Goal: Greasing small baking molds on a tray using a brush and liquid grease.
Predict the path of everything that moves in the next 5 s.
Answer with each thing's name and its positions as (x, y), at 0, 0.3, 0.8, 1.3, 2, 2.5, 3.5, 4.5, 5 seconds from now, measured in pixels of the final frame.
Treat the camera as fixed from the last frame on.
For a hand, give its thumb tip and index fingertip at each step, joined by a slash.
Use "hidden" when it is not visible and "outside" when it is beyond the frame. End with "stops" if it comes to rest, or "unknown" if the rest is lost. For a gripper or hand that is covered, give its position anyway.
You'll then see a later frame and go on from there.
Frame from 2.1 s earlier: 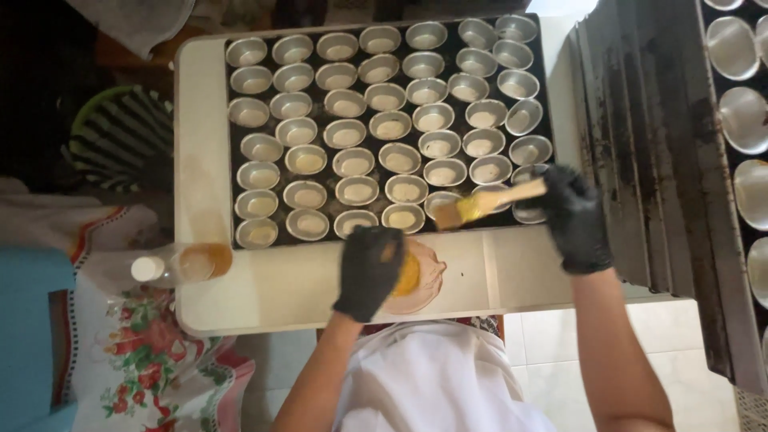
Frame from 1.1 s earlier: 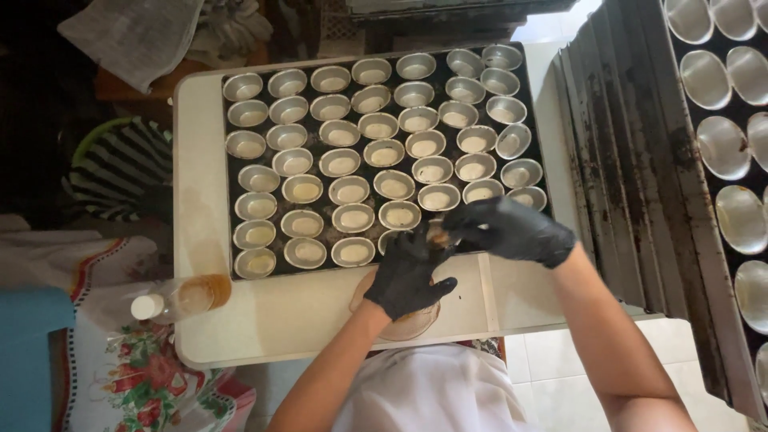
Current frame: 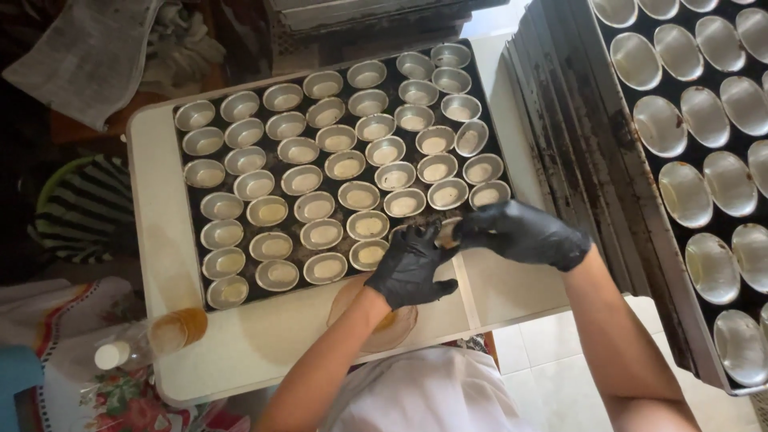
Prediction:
wooden-handled pastry brush: (456, 233) (469, 239) (465, 183) (462, 185) (467, 189) (484, 131) (446, 143) (443, 120) (443, 118)
left hand: (458, 287)/(462, 247) (457, 288)/(458, 249) (454, 239)/(464, 205) (456, 239)/(449, 211) (455, 244)/(465, 206) (435, 185)/(414, 156) (437, 182)/(418, 143) (441, 136)/(397, 137) (451, 136)/(398, 131)
right hand: (461, 241)/(449, 235) (471, 241)/(457, 234) (459, 184)/(455, 174) (461, 183)/(454, 170) (467, 183)/(456, 172) (501, 124)/(499, 111) (449, 143)/(437, 129) (438, 115)/(436, 106) (440, 111)/(432, 98)

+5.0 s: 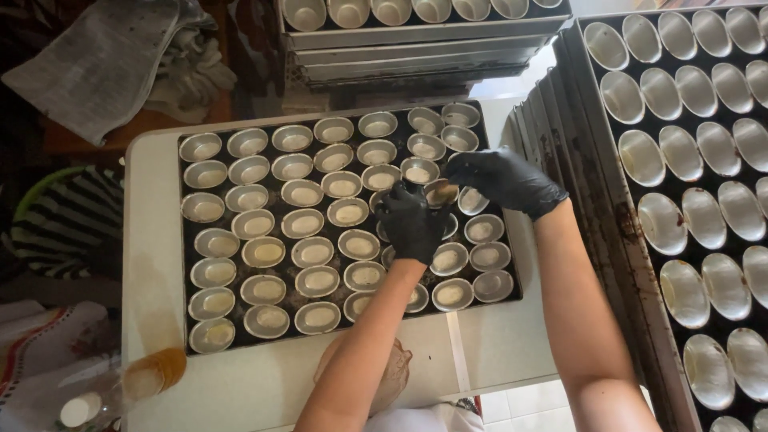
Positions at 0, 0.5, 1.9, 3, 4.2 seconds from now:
wooden-handled pastry brush: (452, 188) (456, 184) (431, 159) (430, 131) (392, 341)
left hand: (456, 200)/(405, 190) (432, 204)/(403, 197) (419, 157)/(395, 157) (425, 150)/(401, 129) (284, 366)/(213, 329)
right hand: (450, 181)/(443, 168) (456, 176)/(452, 164) (432, 154)/(420, 136) (435, 118)/(424, 106) (400, 323)/(399, 317)

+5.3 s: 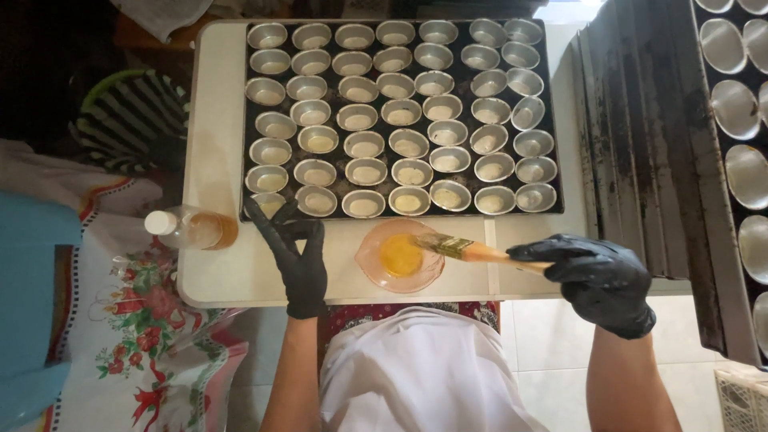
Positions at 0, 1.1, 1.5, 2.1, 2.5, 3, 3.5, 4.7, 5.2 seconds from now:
wooden-handled pastry brush: (486, 253) (620, 152) (585, 168) (575, 166) (589, 153) (573, 137) (566, 135) (563, 108) (591, 62)
left hand: (317, 225)/(246, 204) (527, 233)/(537, 210) (527, 230)/(541, 200) (520, 238)/(536, 205) (523, 195)/(545, 177) (522, 207)/(541, 176) (518, 216)/(535, 183) (532, 183)/(537, 151) (544, 140)/(544, 107)
right hand: (557, 273)/(553, 277) (656, 154)/(650, 153) (590, 163)/(589, 151) (576, 173)/(574, 160) (611, 165)/(604, 147) (576, 136)/(575, 124) (573, 136)/(566, 123) (567, 101)/(562, 88) (598, 51)/(596, 37)

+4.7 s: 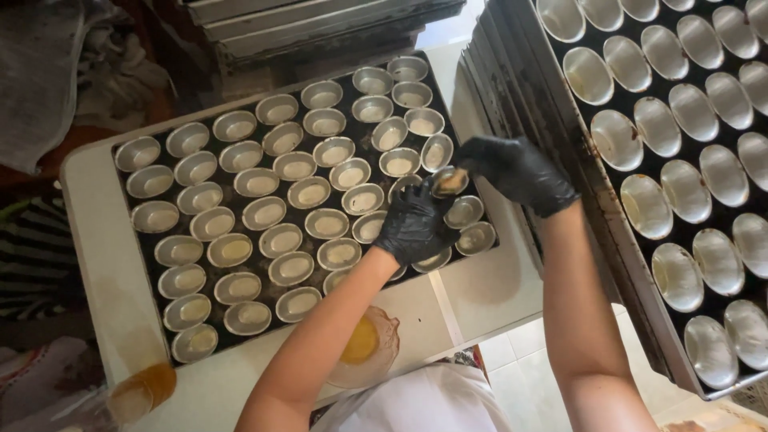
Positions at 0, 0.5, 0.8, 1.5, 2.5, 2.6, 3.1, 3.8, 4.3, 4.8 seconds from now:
wooden-handled pastry brush: (460, 175) (470, 133) (462, 137) (462, 130) (466, 130) (467, 129) (458, 129) (467, 116) (442, 94) (438, 92)
left hand: (460, 231)/(457, 196) (456, 195)/(447, 159) (451, 185)/(440, 170) (445, 192)/(445, 163) (459, 177)/(444, 165) (456, 179)/(444, 162) (457, 183)/(449, 169) (456, 173)/(450, 141) (439, 157)/(437, 134) (439, 152)/(438, 128)
right hand: (461, 167)/(452, 156) (473, 121)/(465, 109) (470, 103)/(469, 104) (469, 110)/(467, 105) (474, 106)/(476, 100) (480, 102)/(479, 98) (461, 114)/(460, 99) (476, 89)/(474, 82) (443, 72)/(444, 60) (434, 85)/(429, 65)

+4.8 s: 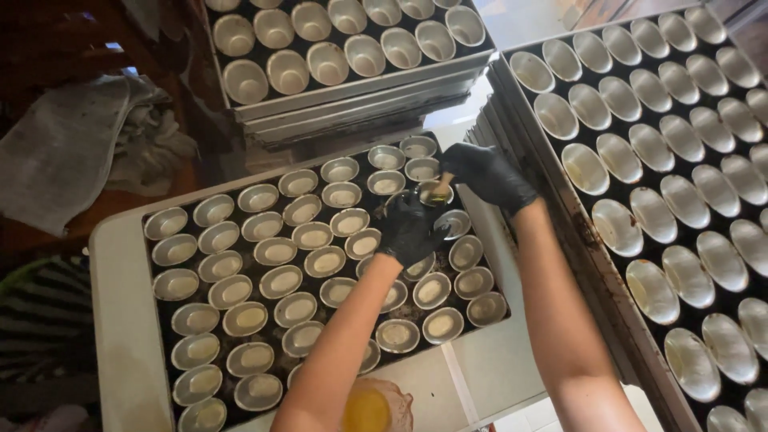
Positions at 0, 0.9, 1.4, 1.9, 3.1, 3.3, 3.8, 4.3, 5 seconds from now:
wooden-handled pastry brush: (446, 179) (433, 149) (425, 128) (427, 132) (392, 140) (388, 142) (432, 139) (411, 378) (406, 408)
left hand: (447, 227)/(446, 205) (438, 202)/(431, 181) (426, 177)/(425, 154) (434, 180)/(428, 159) (394, 176)/(396, 173) (402, 177)/(396, 177) (389, 178)/(386, 157) (267, 297)/(254, 286) (219, 388)/(174, 366)
right hand: (442, 173)/(438, 156) (435, 136)/(432, 121) (434, 102)/(433, 90) (429, 114)/(428, 101) (390, 128)/(391, 116) (378, 123)/(376, 109) (472, 113)/(477, 110) (427, 346)/(421, 343) (433, 169)/(426, 163)

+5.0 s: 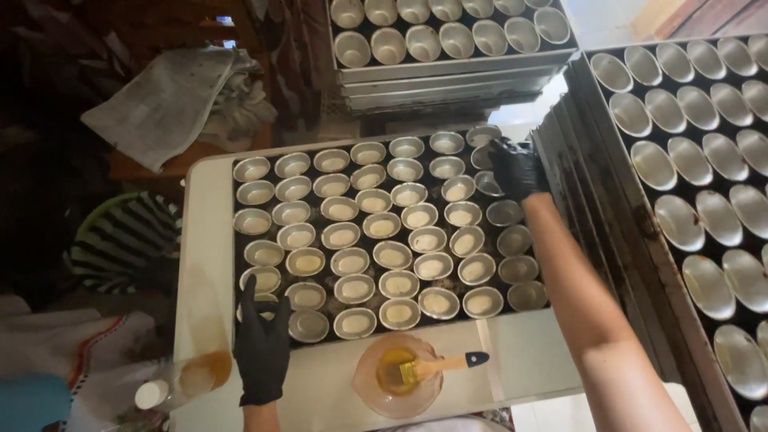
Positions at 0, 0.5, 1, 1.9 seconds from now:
left hand: (286, 303)/(252, 278) (276, 290)/(241, 266) (255, 279)/(217, 259) (233, 273)/(229, 277)
right hand: (495, 155)/(489, 148) (495, 178)/(520, 176) (505, 176)/(514, 176) (534, 220)/(531, 231)

